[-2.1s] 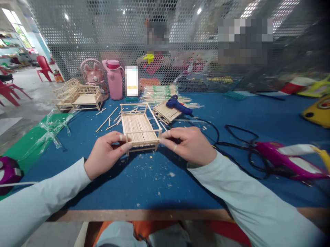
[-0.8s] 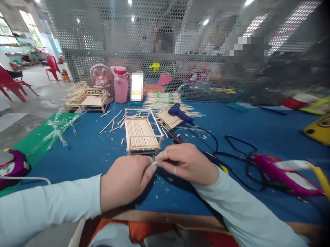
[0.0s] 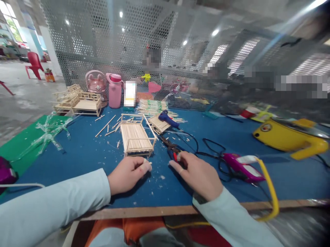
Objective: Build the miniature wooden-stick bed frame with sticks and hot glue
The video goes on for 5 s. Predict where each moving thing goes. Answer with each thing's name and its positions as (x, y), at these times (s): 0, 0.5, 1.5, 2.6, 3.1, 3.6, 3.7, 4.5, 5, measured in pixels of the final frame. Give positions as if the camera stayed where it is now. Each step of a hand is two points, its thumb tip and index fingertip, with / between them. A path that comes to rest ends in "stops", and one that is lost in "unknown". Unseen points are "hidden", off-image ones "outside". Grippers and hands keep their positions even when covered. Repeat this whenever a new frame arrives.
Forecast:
short wooden stick: (149, 164) (149, 163) (149, 161) (145, 167) (154, 179) (150, 163) (150, 163) (151, 167) (150, 166)
dark-handled cutting pliers: (174, 149) (171, 155) (164, 171) (163, 173) (166, 169) (166, 170) (166, 170) (165, 172) (161, 170)
left hand: (175, 164)/(172, 175) (176, 164)/(171, 174) (174, 162)/(171, 175) (178, 172)/(173, 178) (182, 176)/(176, 193) (175, 163)/(171, 178) (175, 164)/(171, 178) (176, 167)/(172, 180) (176, 165)/(173, 180)

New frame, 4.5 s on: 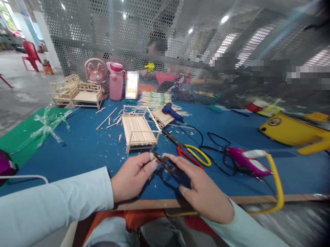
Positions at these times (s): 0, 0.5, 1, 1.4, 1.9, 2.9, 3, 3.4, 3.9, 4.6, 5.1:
short wooden stick: (153, 161) (152, 160) (150, 161) (162, 170) (144, 143) (147, 138) (148, 139) (148, 142) (148, 142) (145, 140) (146, 139)
dark-handled cutting pliers: (168, 165) (164, 164) (175, 148) (173, 139) hidden hidden hidden hidden hidden hidden hidden
left hand: (180, 161)/(176, 173) (179, 159)/(177, 173) (176, 165)/(184, 162) (185, 172)/(179, 167) (145, 129)/(151, 131) (156, 142)/(153, 146) stops
right hand: (206, 184)/(185, 156) (200, 177)/(184, 151) (204, 157)/(201, 141) (195, 161)/(185, 154) (176, 143)/(173, 140) (180, 140)/(176, 139) (180, 140)/(177, 139) (179, 138)/(177, 139) (179, 138)/(178, 139) (178, 139)/(177, 140) (181, 139)/(179, 138)

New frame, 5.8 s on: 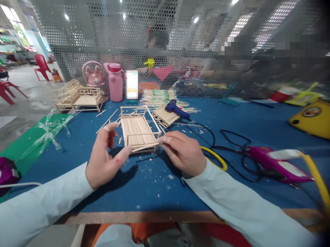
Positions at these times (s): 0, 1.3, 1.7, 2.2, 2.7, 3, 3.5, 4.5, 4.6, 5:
short wooden stick: (145, 147) (158, 174) (154, 172) (150, 159) (150, 162) (150, 163) (150, 163) (156, 169) (155, 167) (145, 169)
dark-handled cutting pliers: hidden (202, 140) (193, 152) (199, 148) (168, 168) (168, 168) (167, 169) (177, 146) (175, 143) (176, 136)
left hand: (152, 148)/(147, 130) (188, 174)/(187, 185) (185, 170)/(178, 184) (183, 161)/(185, 169) (184, 162)/(179, 176) (184, 163)/(178, 178) (183, 165)/(174, 181) (182, 169)/(192, 174) (177, 168)/(191, 171) (174, 166)/(177, 163)
right hand: (185, 144)/(179, 143) (249, 173)/(249, 186) (203, 168)/(186, 150) (219, 188)/(205, 147) (218, 195)/(194, 157) (221, 193)/(194, 157) (219, 191)/(193, 156) (210, 159)/(207, 139) (201, 150)/(205, 135) (188, 166)/(179, 163)

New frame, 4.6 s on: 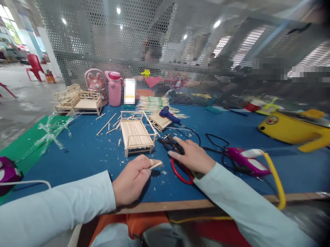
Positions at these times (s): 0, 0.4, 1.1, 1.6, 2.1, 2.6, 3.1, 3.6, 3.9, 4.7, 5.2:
short wooden stick: (155, 166) (148, 166) (141, 148) (143, 146) (149, 145) (147, 142) (146, 143) stops
left hand: (175, 166)/(186, 169) (172, 163)/(175, 160) (155, 153)/(155, 151) (155, 148)/(156, 149) stops
right hand: (194, 151)/(197, 139) (185, 162)/(177, 161) (172, 148)/(169, 149) (171, 147)/(166, 145) (185, 143)/(178, 143) (176, 143)/(173, 144) (175, 142)/(173, 145) stops

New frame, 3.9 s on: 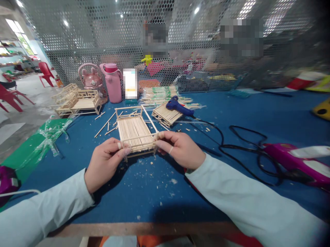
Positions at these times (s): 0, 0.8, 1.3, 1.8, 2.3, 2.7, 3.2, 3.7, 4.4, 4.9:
short wooden stick: (142, 145) (142, 147) (142, 146) (141, 148) (143, 148) (140, 153) stops
blue hot glue gun: (178, 107) (178, 107) (178, 107) (178, 107) (178, 107) (178, 107) (178, 107) (174, 112) (182, 110) hidden
left hand: (153, 149)/(155, 152) (152, 149)/(153, 154) (152, 149)/(153, 153) (153, 152)/(154, 150) (153, 151)/(154, 150) (155, 156)/(155, 148) (155, 154)/(156, 147) (157, 155)/(157, 144) stops
right hand: (178, 142)/(178, 146) (178, 145)/(177, 145) (177, 144)/(178, 146) (178, 145)/(177, 144) (182, 149)/(181, 144) (193, 131)/(195, 124) (207, 116)/(205, 111) (196, 115)/(200, 114) (204, 115)/(202, 109) unknown

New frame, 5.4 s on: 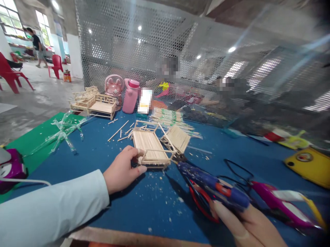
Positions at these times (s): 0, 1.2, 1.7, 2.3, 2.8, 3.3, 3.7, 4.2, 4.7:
blue hot glue gun: hidden hidden (206, 186) (210, 188) (211, 186) (211, 185) (210, 184) (208, 186) (215, 190)
left hand: (167, 167)/(168, 158) (161, 166)/(165, 146) (157, 151)/(154, 147) (159, 142)/(158, 142) (161, 145)/(159, 146) (162, 146)/(160, 145) (162, 146)/(159, 144) (163, 147)/(159, 140) (168, 148)/(162, 138)

